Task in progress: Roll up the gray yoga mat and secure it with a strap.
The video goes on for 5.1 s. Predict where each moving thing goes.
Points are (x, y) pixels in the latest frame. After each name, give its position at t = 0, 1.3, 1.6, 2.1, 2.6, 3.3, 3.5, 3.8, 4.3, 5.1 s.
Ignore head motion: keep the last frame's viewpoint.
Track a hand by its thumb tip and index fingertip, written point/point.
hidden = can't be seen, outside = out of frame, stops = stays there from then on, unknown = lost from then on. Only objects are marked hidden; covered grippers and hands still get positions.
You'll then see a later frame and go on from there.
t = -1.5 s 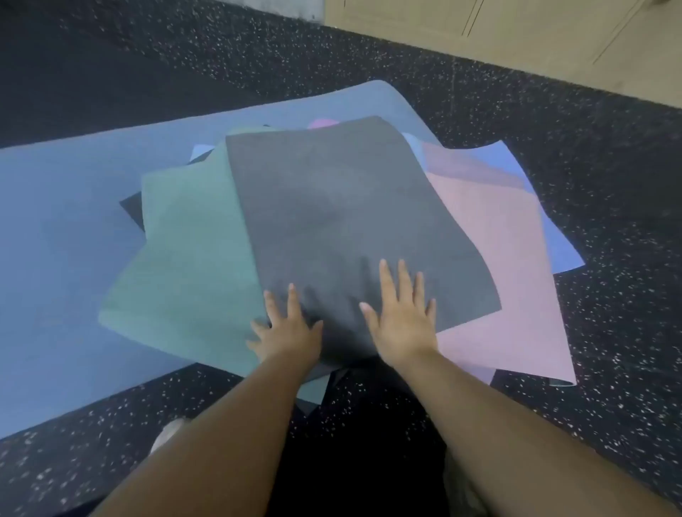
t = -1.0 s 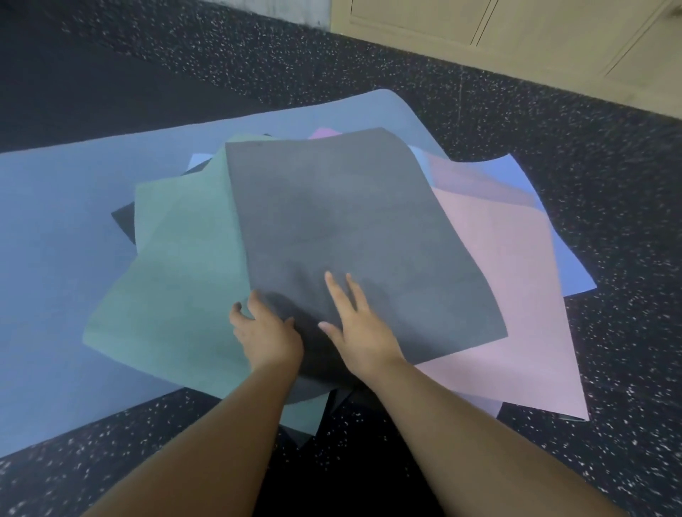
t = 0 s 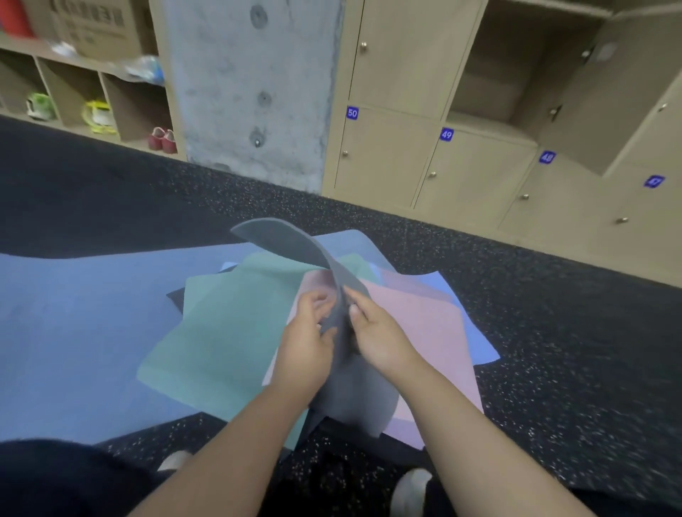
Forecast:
gray yoga mat: (346, 314) (379, 272) (317, 250) (329, 317) (329, 326) (330, 327) (329, 329) (330, 332) (323, 330) (320, 334)
left hand: (327, 328)/(328, 296) (322, 362)/(358, 347) (281, 353)/(319, 325) (344, 392)/(356, 385) (290, 389)/(292, 385) (301, 401)/(287, 389) (290, 436)/(284, 399) (299, 418)/(287, 404) (309, 402)/(287, 405) (308, 441)/(296, 395)
right hand: (354, 306)/(341, 284) (441, 332)/(413, 290) (389, 314)/(376, 291) (383, 387)/(374, 379) (392, 399)/(392, 383) (332, 443)/(340, 388) (330, 442)/(338, 397) (329, 434)/(343, 397) (334, 408)/(348, 407) (329, 415)/(355, 398)

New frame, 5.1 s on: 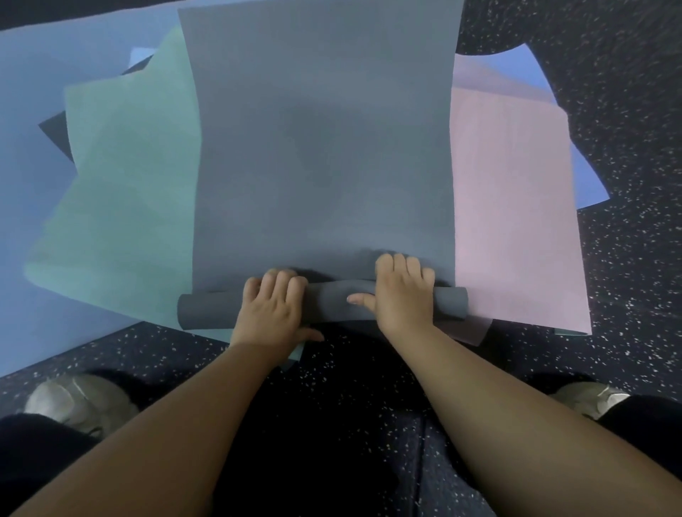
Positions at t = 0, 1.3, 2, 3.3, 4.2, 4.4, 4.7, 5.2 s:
gray yoga mat: (323, 187) (322, 179) (323, 157) (323, 203) (326, 265) (325, 266) (326, 257) (328, 249)
left hand: (319, 340)/(294, 284) (311, 261)/(298, 248) (316, 285)/(309, 215) (304, 308)/(306, 268) (321, 332)/(323, 289) (315, 313)/(313, 269) (316, 331)/(320, 286) (342, 327)/(319, 253)
right hand: (346, 303)/(385, 282) (350, 270)/(359, 259) (343, 265)/(356, 228) (341, 309)/(353, 266) (373, 389)/(372, 339) (360, 376)/(375, 321) (348, 335)/(368, 266) (351, 309)/(362, 240)

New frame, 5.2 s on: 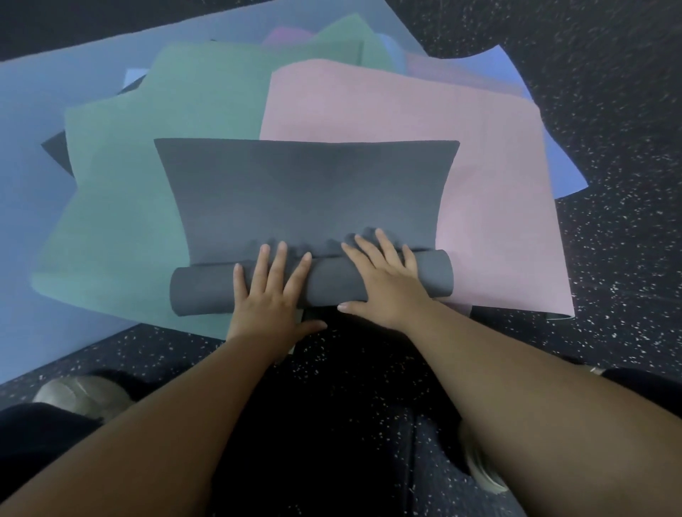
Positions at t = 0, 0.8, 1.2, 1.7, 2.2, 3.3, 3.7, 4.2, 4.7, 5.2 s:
gray yoga mat: (312, 245) (311, 218) (309, 211) (313, 213) (313, 300) (314, 296) (319, 302) (299, 309) (351, 370) (549, 514)
left hand: (329, 319)/(304, 249) (322, 242)/(302, 181) (308, 261)/(313, 208) (277, 246)/(313, 194) (289, 339)/(313, 288) (331, 325)/(318, 234) (340, 327)/(337, 264) (319, 343)/(313, 268) (378, 418)/(344, 214) outside/(624, 314)
right hand: (337, 302)/(345, 236) (350, 286)/(351, 216) (343, 255)/(343, 185) (368, 251)/(347, 212) (370, 361)/(351, 302) (337, 333)/(344, 247) (358, 328)/(374, 246) (394, 315)/(442, 204) (436, 418)/(480, 181) unknown

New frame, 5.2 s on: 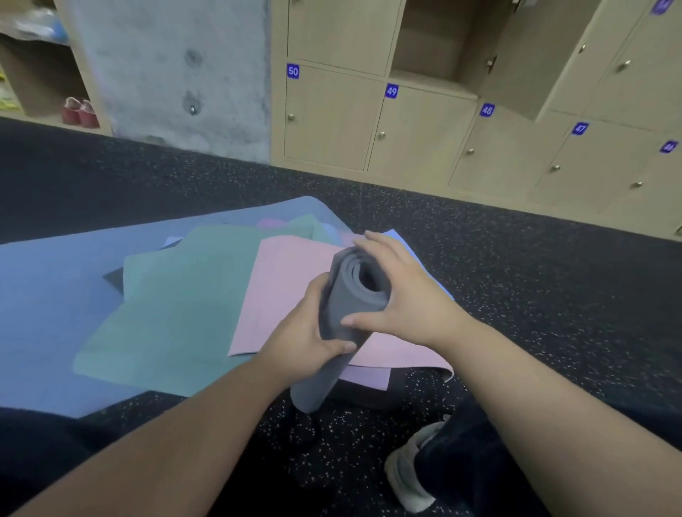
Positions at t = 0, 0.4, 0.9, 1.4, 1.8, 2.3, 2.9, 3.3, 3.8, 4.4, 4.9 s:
gray yoga mat: (339, 320) (359, 320) (337, 296) (344, 314) (357, 331) (356, 334) (325, 326) (318, 349) (325, 361) (328, 357) (329, 363)
black elastic strap: (299, 431) (299, 431) (299, 431) (299, 431) (299, 431) (292, 412) (263, 306) (271, 311) (297, 336) (292, 316) (307, 329)
left hand: (359, 346)/(342, 270) (361, 338)/(346, 272) (345, 329)/(326, 270) (283, 386)/(276, 332) (277, 442)/(300, 439) (272, 445)/(287, 439) (264, 346)/(273, 326) (251, 315)/(281, 301) (302, 332)/(293, 318) (294, 326)/(304, 302) (313, 358)/(317, 314)
right hand: (341, 321)/(348, 238) (341, 317)/(351, 222) (314, 312)/(331, 243) (314, 326)/(304, 277) (313, 351)/(302, 301) (309, 355)/(299, 306) (298, 332)/(311, 269) (284, 363)/(319, 285) (292, 387)/(328, 302) (297, 375)/(341, 295) (292, 389)/(332, 304)

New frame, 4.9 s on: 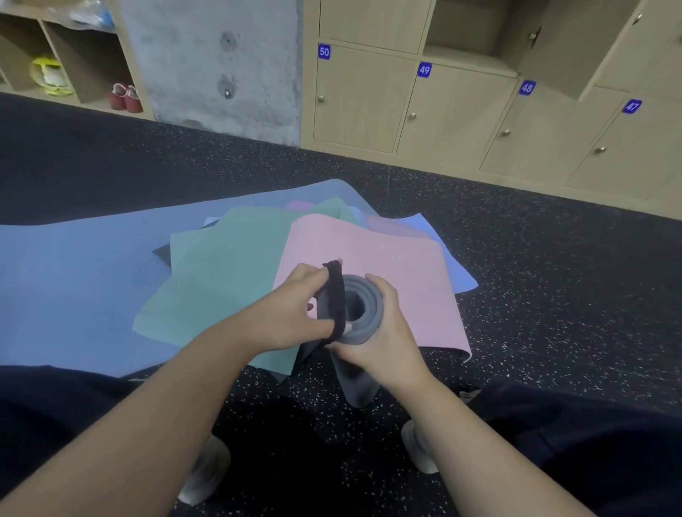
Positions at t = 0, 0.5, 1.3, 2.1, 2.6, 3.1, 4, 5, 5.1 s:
gray yoga mat: (354, 330) (348, 327) (347, 343) (348, 347) (340, 330) (342, 328) (349, 325) (350, 316) (350, 316)
black elastic strap: (336, 301) (330, 297) (350, 302) (388, 328) (353, 315) (350, 310) (359, 307) (351, 314) (353, 311)
left hand: (340, 325)/(345, 289) (332, 326)/(327, 295) (348, 352)/(339, 311) (364, 346)/(368, 269) (360, 315)/(319, 268) (348, 300)/(325, 283) (350, 302)/(348, 302) (342, 311)/(320, 311) (342, 305)/(326, 304)
right hand: (322, 351)/(358, 280) (343, 336)/(360, 274) (339, 311)/(356, 310) (410, 306)/(416, 315) (361, 317)/(364, 311) (360, 317)/(365, 315) (366, 309)/(370, 317) (366, 314)/(374, 323) (365, 310)/(374, 314)

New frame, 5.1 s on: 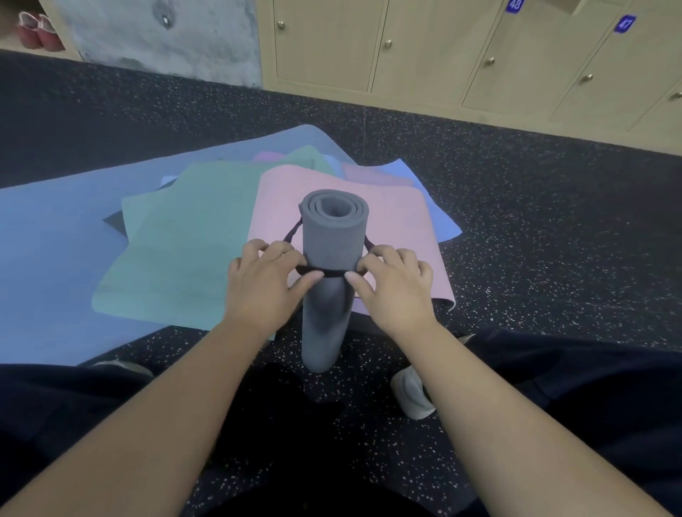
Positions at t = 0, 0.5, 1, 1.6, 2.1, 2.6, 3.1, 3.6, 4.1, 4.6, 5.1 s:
gray yoga mat: (330, 282) (330, 282) (330, 282) (336, 274) (328, 303) (358, 335) (377, 327) (374, 301) (384, 305) (363, 322) (404, 314)
black elastic strap: (334, 273) (331, 277) (332, 287) (328, 294) (324, 325) (357, 340) (372, 326) (354, 300) (368, 315) (341, 321) (405, 318)
left hand: (320, 267)/(303, 267) (315, 276)/(304, 279) (314, 282)/(308, 285) (320, 292)/(314, 289) (297, 278)/(316, 235) (338, 304)/(349, 284) (332, 290)/(363, 280) (328, 283)/(341, 258) (347, 290)/(364, 279) (320, 285)/(314, 306) (397, 299)/(399, 228)
right hand: (347, 270)/(357, 273) (351, 275)/(357, 283) (354, 284)/(360, 293) (334, 276)/(384, 223) (321, 302)/(355, 239) (389, 310)/(375, 244) (410, 304)/(413, 248) (407, 309)/(405, 251) (408, 300)/(405, 248) (391, 327)/(377, 273) (401, 252)/(420, 181)

